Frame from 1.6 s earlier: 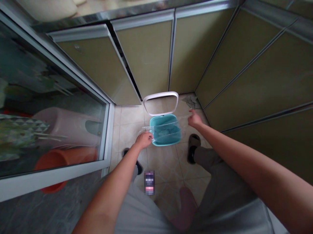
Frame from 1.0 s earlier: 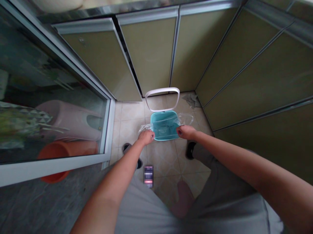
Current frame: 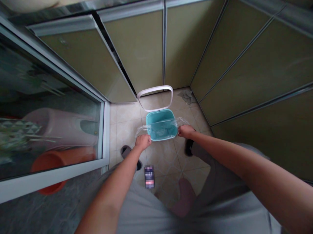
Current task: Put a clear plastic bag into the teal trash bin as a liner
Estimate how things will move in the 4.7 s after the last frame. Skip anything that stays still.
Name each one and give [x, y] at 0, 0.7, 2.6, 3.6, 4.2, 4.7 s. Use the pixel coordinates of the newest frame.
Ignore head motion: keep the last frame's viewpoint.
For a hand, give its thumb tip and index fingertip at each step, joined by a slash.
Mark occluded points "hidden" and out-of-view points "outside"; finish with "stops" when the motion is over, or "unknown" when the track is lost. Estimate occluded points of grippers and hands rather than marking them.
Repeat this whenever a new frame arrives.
left hand: [150, 141]/[150, 142] [149, 129]/[149, 126] [145, 136]/[147, 129] [147, 138]/[147, 138] [146, 142]/[146, 144] [147, 139]/[147, 139]
right hand: [179, 135]/[180, 134] [178, 121]/[177, 119] [177, 124]/[176, 122] [180, 137]/[179, 138] [180, 139]/[179, 140] [178, 134]/[178, 135]

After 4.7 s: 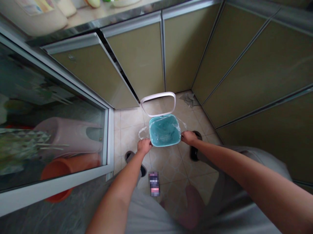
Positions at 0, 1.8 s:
left hand: [150, 145]/[151, 145] [143, 113]/[145, 113]
right hand: [182, 139]/[182, 139] [180, 110]/[178, 108]

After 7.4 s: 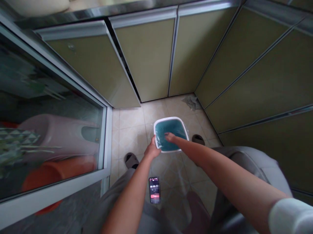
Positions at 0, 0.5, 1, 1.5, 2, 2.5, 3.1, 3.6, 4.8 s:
white hinged rim of the teal trash bin: [171, 135] [171, 135] [171, 135] [171, 135] [171, 135] [169, 137] [169, 136] [170, 131] [166, 110]

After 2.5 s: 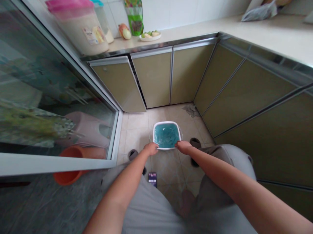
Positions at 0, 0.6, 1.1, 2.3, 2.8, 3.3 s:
white hinged rim of the teal trash bin: [167, 135] [167, 135] [167, 128] [165, 112] stops
left hand: [157, 151]/[159, 148] [158, 149]/[160, 148] [156, 137]/[157, 136] [156, 142]/[157, 142] unknown
right hand: [179, 148]/[176, 149] [180, 145]/[178, 146] [180, 132]/[176, 133] [177, 112]/[173, 102] [182, 116]/[184, 104] [181, 129]/[180, 131]

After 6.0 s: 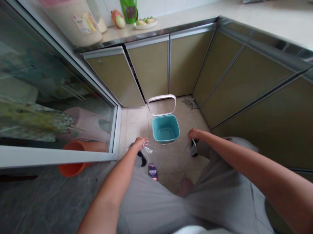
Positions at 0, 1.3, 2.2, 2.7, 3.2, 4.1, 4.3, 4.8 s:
clear plastic bag: [169, 153] [170, 144] [170, 146] stops
white hinged rim of the teal trash bin: [162, 106] [162, 107] [166, 129] stops
left hand: [148, 139]/[147, 139] [151, 136]/[148, 132] [156, 141]/[153, 145] [140, 116]/[137, 126] [61, 112]/[119, 121] [144, 134]/[143, 135] [142, 138]/[143, 138] [152, 139]/[154, 136]

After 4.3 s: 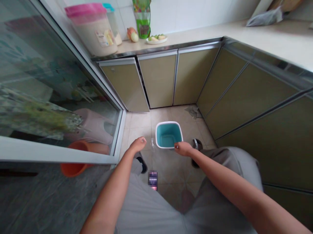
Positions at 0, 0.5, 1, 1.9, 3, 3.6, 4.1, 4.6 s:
clear plastic bag: [171, 154] [171, 154] [171, 154] [174, 152] [174, 152] [169, 157] [184, 61] [181, 194]
white hinged rim of the teal trash bin: [169, 135] [168, 134] [166, 133] [164, 111] [166, 113] stops
left hand: [145, 143]/[146, 143] [155, 144]/[157, 142] [156, 142]/[156, 144] [154, 141]/[152, 143] [155, 141]/[152, 140] [147, 144]/[145, 147] [85, 50]/[109, 52] [161, 202]/[155, 199]

